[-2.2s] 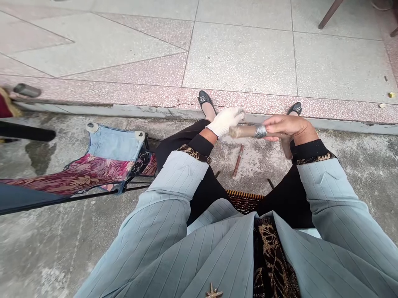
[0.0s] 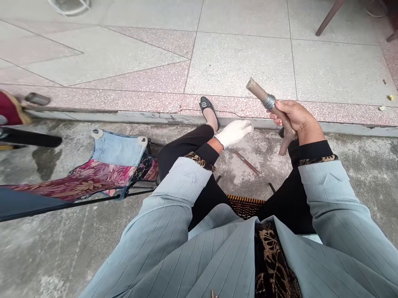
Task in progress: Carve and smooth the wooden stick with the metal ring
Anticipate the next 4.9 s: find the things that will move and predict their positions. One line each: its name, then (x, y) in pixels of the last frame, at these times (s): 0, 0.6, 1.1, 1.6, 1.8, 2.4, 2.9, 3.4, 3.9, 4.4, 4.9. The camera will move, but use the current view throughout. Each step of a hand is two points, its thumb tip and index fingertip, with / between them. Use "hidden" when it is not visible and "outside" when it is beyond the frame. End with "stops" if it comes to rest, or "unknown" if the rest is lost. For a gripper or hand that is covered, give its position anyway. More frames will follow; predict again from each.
forked wooden stick with metal ring: (274, 108) (264, 142) (273, 106) (270, 133) (264, 142) (268, 115) (265, 143) (265, 120) (281, 128) (275, 139) (279, 124)
thin reddish-brown stick: (247, 162) (253, 160) (252, 157) (251, 154) (251, 153) (252, 153) (252, 152) (251, 151) (249, 153) (240, 143) (242, 148)
right hand: (275, 101)/(273, 111) (260, 145)/(272, 145) (270, 101)/(269, 111) (273, 133)/(273, 140) (262, 143)/(274, 145) (265, 109)/(267, 118) (265, 146)/(276, 147) (260, 122)/(269, 126) (286, 128)/(279, 134) (271, 141)/(281, 145) (275, 121)/(279, 130)

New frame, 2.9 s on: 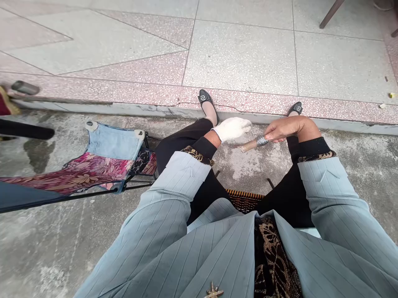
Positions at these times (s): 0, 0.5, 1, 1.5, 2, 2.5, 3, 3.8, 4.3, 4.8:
forked wooden stick with metal ring: (266, 139) (266, 115) (283, 123) (275, 134) (280, 120) (284, 152) (282, 124) (274, 152) (274, 117) (270, 143)
thin reddish-brown stick: (251, 148) (251, 147) (248, 149) (239, 138) (241, 144) (243, 149) (243, 149) (244, 150) (246, 155) (238, 155)
left hand: (249, 128)/(247, 131) (255, 129)/(251, 134) (251, 122)/(247, 125) (258, 122)/(253, 123) (265, 136)/(260, 140) (254, 132)/(252, 134) (267, 142)/(262, 148) (252, 137)/(251, 139) (257, 142)/(253, 148) (253, 140)/(250, 144)
right hand: (265, 141)/(276, 143) (260, 117)/(269, 122) (287, 124)/(280, 130) (271, 136)/(281, 141) (276, 117)/(279, 126) (283, 151)/(286, 157) (277, 123)/(281, 130) (269, 152)/(278, 154) (267, 114)/(272, 125) (263, 143)/(274, 149)

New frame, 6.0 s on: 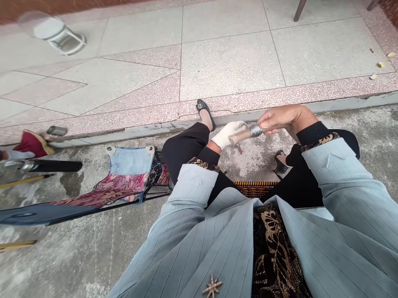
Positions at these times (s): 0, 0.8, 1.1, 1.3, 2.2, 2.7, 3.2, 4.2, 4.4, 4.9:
forked wooden stick with metal ring: (261, 128) (261, 102) (262, 113) (262, 136) (259, 114) (265, 142) (262, 111) (261, 121) (261, 110) (262, 146)
thin reddish-brown stick: (239, 147) (238, 149) (234, 153) (234, 152) (233, 154) (229, 160) (233, 153) (232, 157) (232, 158) (228, 166)
left hand: (246, 127)/(246, 130) (253, 131)/(251, 138) (247, 130)/(247, 135) (242, 127)/(245, 134) (251, 135)/(250, 139) stops
right hand: (255, 129)/(267, 134) (254, 94)/(257, 110) (255, 109)/(264, 120) (257, 136)/(270, 138) (252, 109)/(259, 120) (260, 142)/(272, 142) (255, 110)/(265, 117) (256, 121)/(266, 126) (255, 106)/(260, 117) (258, 148)/(272, 147)

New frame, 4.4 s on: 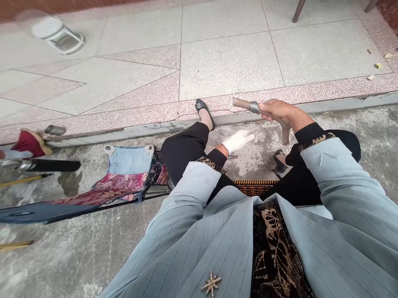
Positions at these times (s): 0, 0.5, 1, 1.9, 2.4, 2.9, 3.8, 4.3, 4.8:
forked wooden stick with metal ring: (260, 109) (261, 145) (260, 122) (260, 129) (262, 110) (264, 142) (262, 147) (259, 115) (262, 145)
thin reddish-brown stick: (231, 157) (228, 165) (229, 166) (228, 166) (227, 164) (227, 164) hidden hidden hidden
left hand: (255, 136)/(253, 141) (248, 133)/(248, 136) (253, 136)/(252, 141) (251, 133)/(250, 139) (253, 136)/(252, 141) (250, 137)/(248, 140) (247, 137)/(247, 137) (252, 139)/(251, 144) (247, 136)/(246, 140)
right hand: (254, 105)/(259, 116) (257, 147)/(271, 146) (253, 123)/(262, 125) (256, 130)/(268, 133) (256, 100)/(260, 116) (258, 145)/(272, 144) (257, 150)/(269, 149) (255, 113)/(259, 122) (257, 144)/(269, 147)

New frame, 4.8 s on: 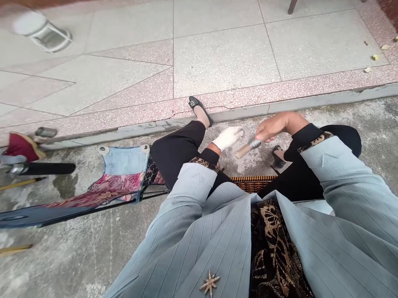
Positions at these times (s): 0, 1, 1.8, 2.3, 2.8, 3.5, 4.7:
forked wooden stick with metal ring: (259, 141) (258, 142) (258, 106) (260, 141) (256, 111) (260, 144) (262, 126)
right hand: (253, 141)/(266, 143) (253, 142)/(264, 144) (252, 97)/(255, 112) (255, 144)/(267, 143) (250, 108)/(256, 118) (254, 147)/(266, 146) (252, 124)/(258, 134)

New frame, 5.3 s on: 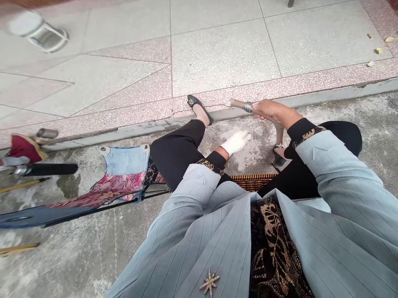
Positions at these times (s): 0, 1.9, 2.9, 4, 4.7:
forked wooden stick with metal ring: (255, 110) (263, 105) (266, 119) (265, 113) (265, 78)
thin reddish-brown stick: hidden (219, 142) (235, 150) (239, 143) (244, 140)
left hand: (250, 136)/(249, 140) (255, 116)/(251, 128) (241, 112)/(240, 116) (242, 97)/(240, 108) (252, 107)/(251, 118)
right hand: (248, 103)/(254, 116) (259, 106)/(266, 108) (263, 113)/(272, 125) (263, 105)/(272, 118) (261, 63)/(263, 83)

